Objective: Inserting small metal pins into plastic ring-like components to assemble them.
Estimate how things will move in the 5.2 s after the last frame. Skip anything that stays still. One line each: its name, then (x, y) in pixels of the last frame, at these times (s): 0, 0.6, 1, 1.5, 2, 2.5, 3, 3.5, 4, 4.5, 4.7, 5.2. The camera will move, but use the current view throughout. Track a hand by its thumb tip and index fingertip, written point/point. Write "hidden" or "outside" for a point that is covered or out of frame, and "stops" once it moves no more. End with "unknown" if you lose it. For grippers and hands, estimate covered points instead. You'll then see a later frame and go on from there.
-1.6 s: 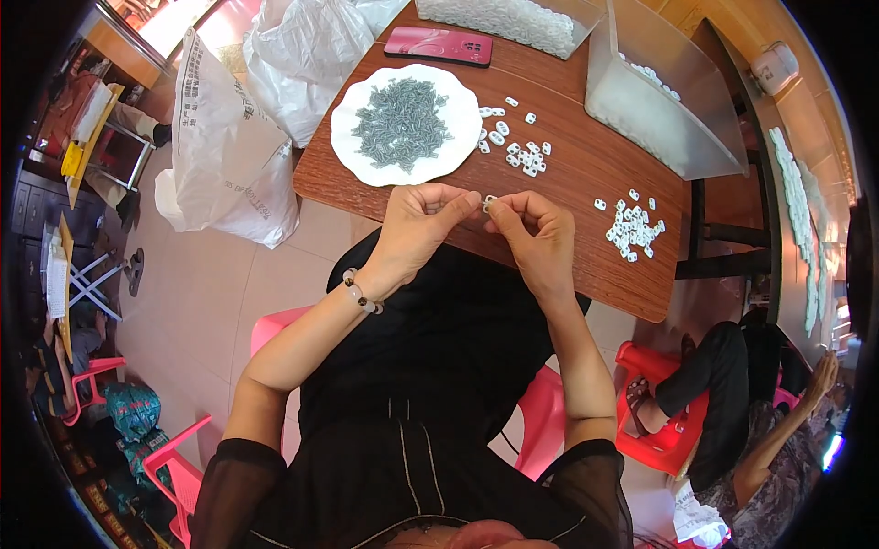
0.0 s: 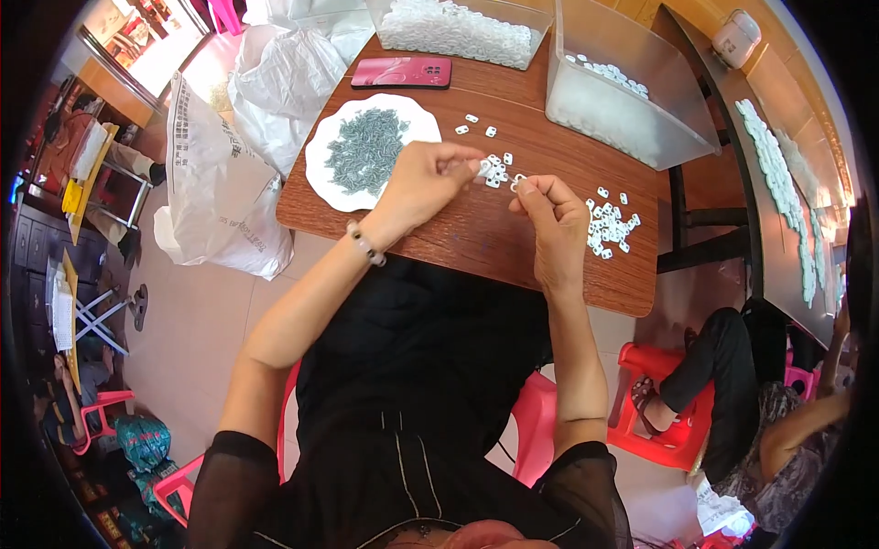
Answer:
small white plastic ring insert: (518, 183) (452, 222) (454, 224) (450, 227) (441, 229) (440, 238) (439, 239) (435, 246) (437, 248) hidden hidden hidden
white two-hole plastic shell: (483, 167) (427, 219) (433, 222) (431, 223) (431, 228) (431, 232) (429, 234) (429, 242) (432, 245) (430, 258) (427, 279) (425, 263)
left hand: (479, 169)/(477, 162) (417, 217)/(428, 217) (420, 221)/(430, 220) (420, 223)/(430, 222) (421, 229)/(432, 228) (417, 228)/(432, 233) (416, 231)/(431, 238) (421, 239)/(432, 250) (418, 240)/(432, 260) (417, 256)/(430, 270) (412, 274)/(430, 282) (412, 262)/(425, 272)
right hand: (524, 185)/(516, 191) (456, 222)/(458, 230) (456, 225)/(460, 234) (452, 227)/(459, 235) (441, 236)/(447, 238) (436, 245)/(428, 210) (433, 246)/(420, 216) (429, 251)/(415, 215) (431, 254)/(417, 226) (417, 270)/(410, 244) (409, 288)/(403, 261) (420, 274)/(403, 248)

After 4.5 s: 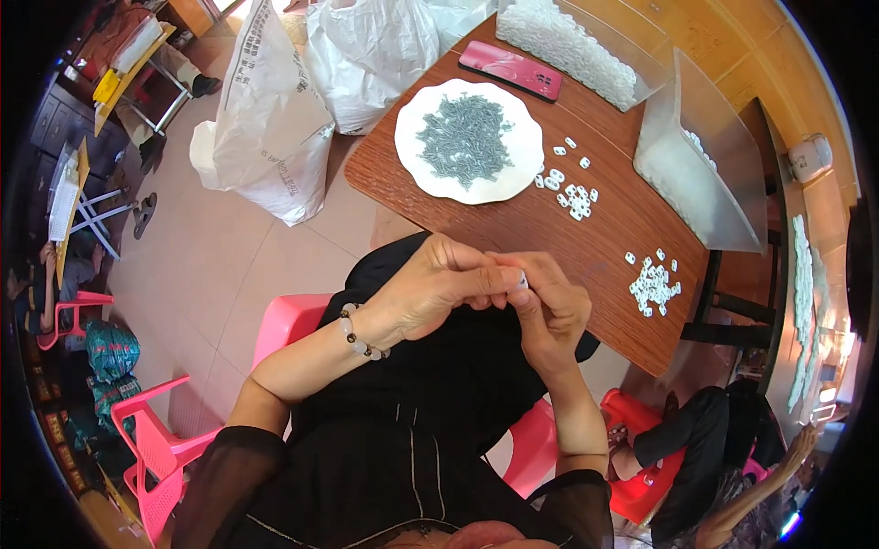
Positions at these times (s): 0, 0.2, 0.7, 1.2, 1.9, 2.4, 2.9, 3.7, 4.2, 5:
small white plastic ring insert: hidden hidden hidden (509, 285) (518, 270) (511, 277) (506, 277) (509, 282) (516, 262) (533, 253)
white two-hole plastic shell: (522, 280) (517, 301) (515, 283) (508, 282) (514, 266) (506, 273) (504, 274) (507, 279) (515, 259) (532, 250)
left hand: (511, 274)/(515, 290) (506, 293)/(514, 303) (506, 280)/(510, 291) (499, 282)/(504, 291) (499, 264)/(515, 274) (494, 270)/(508, 274) (498, 271)/(507, 280) (493, 277)/(502, 292) (501, 259)/(511, 276) (516, 245)/(526, 262)
right hand: (508, 288)/(504, 258) (498, 306)/(495, 274) (509, 293)/(493, 259) (499, 292)/(489, 266) (525, 276)/(488, 245) (525, 278)/(479, 254) (519, 279)/(480, 254) (510, 290)/(482, 262) (517, 263)/(489, 249) (547, 254)/(511, 231)

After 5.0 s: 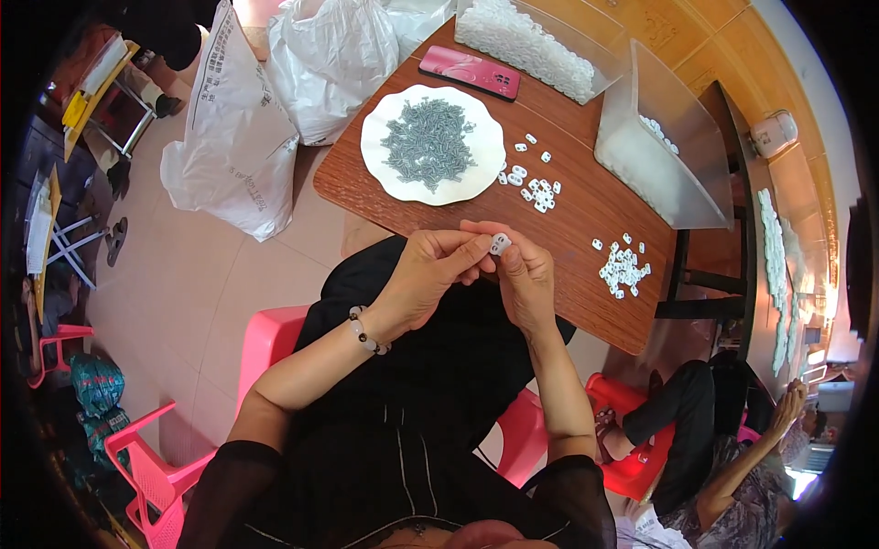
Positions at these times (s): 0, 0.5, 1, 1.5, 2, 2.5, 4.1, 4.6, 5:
small white plastic ring insert: (501, 246) (532, 233) (548, 225) (556, 226) (568, 227) hidden hidden hidden hidden
white two-hole plastic shell: (500, 243) (532, 232) (548, 223) (556, 224) (567, 224) hidden hidden hidden hidden
small white plastic ring insert: hidden hidden hidden hidden hidden hidden (538, 216) (518, 246) hidden
left hand: (484, 240)/(496, 255) (513, 234)/(526, 247) (508, 242)/(522, 252) (499, 247)/(513, 257) (497, 246)/(509, 258) (495, 248)/(507, 259) (498, 256)/(507, 267) (444, 163)/(440, 152) (445, 162)/(440, 162)
right hand: (515, 245)/(478, 226) (542, 237)/(513, 211) (557, 232)/(538, 201) (565, 233)/(548, 201) (575, 233)/(559, 202) (704, 141)/(711, 137) (546, 209)/(538, 205) (519, 247)/(511, 246) (516, 246)/(509, 244)

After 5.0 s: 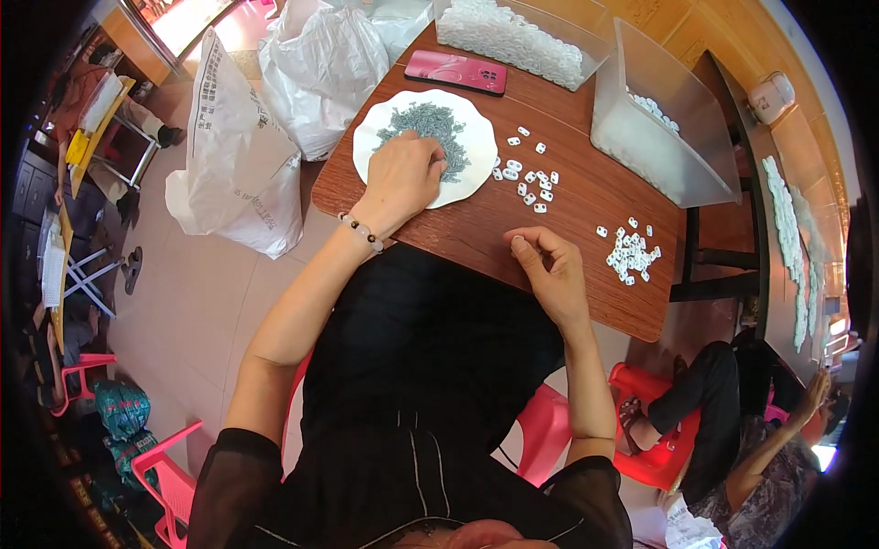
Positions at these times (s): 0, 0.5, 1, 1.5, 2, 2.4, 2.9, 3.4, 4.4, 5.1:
small metal pin: hidden hidden hidden hidden hidden hidden hidden (500, 237) (506, 255) (500, 257)
left hand: (438, 165)/(434, 164) (435, 147)/(430, 151) (436, 147)/(433, 149) (441, 161)/(440, 157) (437, 158)/(437, 162) (457, 175)/(452, 171) (477, 210)/(479, 216) (492, 233)/(491, 239) (500, 248)/(498, 256) (498, 250)/(495, 257)
right hand: (516, 241)/(509, 239) (506, 222)/(500, 221) (471, 169)/(465, 166) (458, 163)/(456, 168) (459, 166)/(460, 170) (482, 183)/(482, 186) (488, 224)/(488, 222) (512, 245)/(503, 238) (519, 258)/(519, 264) (513, 258)/(516, 265)

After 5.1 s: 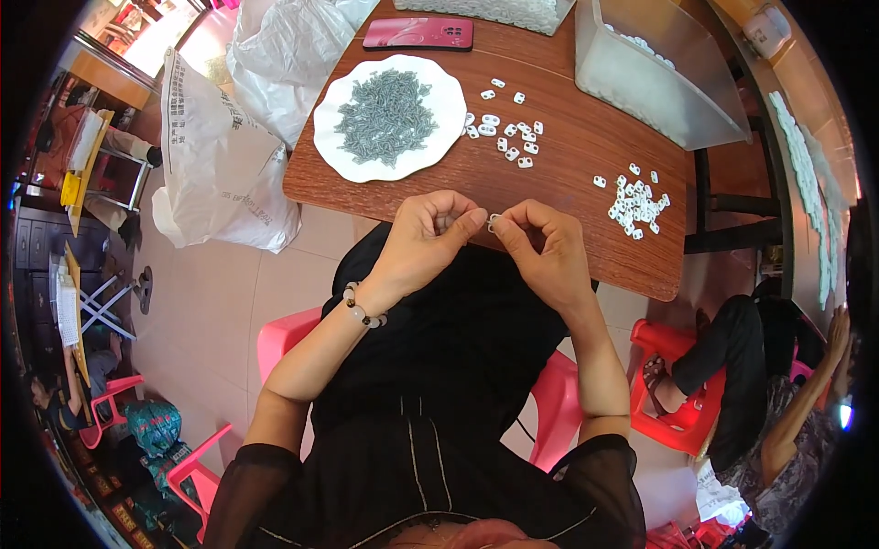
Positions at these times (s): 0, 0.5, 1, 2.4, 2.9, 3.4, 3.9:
small white plastic ring insert: (493, 222) (489, 224) (494, 217) (492, 217) (519, 208) (554, 201) (536, 204)
small metal pin: (486, 222) hidden hidden (485, 214) (510, 201) (547, 192) (527, 197)
left hand: (482, 215)/(481, 224) (480, 221)/(476, 227) (480, 214)/(480, 222) (468, 203)/(479, 215) (476, 193)/(480, 193) (487, 113)/(492, 101) (490, 128)/(489, 118)
right hand: (499, 223)/(504, 230) (495, 224)/(500, 231) (498, 217)/(499, 225) (497, 218)/(498, 225) (523, 209)/(524, 216) (559, 203)/(554, 211) (541, 208)/(537, 213)

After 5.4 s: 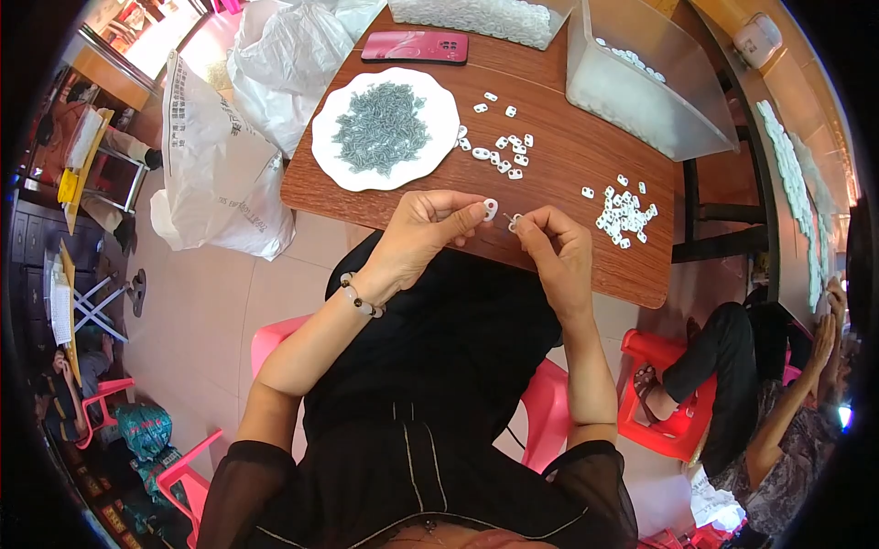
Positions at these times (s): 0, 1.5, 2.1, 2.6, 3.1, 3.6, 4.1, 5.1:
small white plastic ring insert: (515, 222) (497, 231) (495, 233) (501, 250) (496, 259) (495, 269) (493, 275) (486, 247)
white two-hole plastic shell: (489, 209) (489, 226) (486, 229) (494, 246) (489, 253) (490, 263) (491, 272) (484, 247)
left hand: (481, 210)/(490, 209) (484, 223)/(492, 227) (477, 221)/(488, 231) (483, 238)/(493, 251) (476, 247)/(487, 262) (482, 261)/(489, 272) (478, 271)/(485, 283) (465, 241)/(484, 253)
right hand: (521, 223)/(518, 234) (499, 234)/(500, 236) (498, 236)/(501, 228) (497, 266)/(479, 221) (491, 280)/(472, 237) (490, 290)/(469, 243) (483, 299)/(463, 257) (514, 243)/(459, 229)

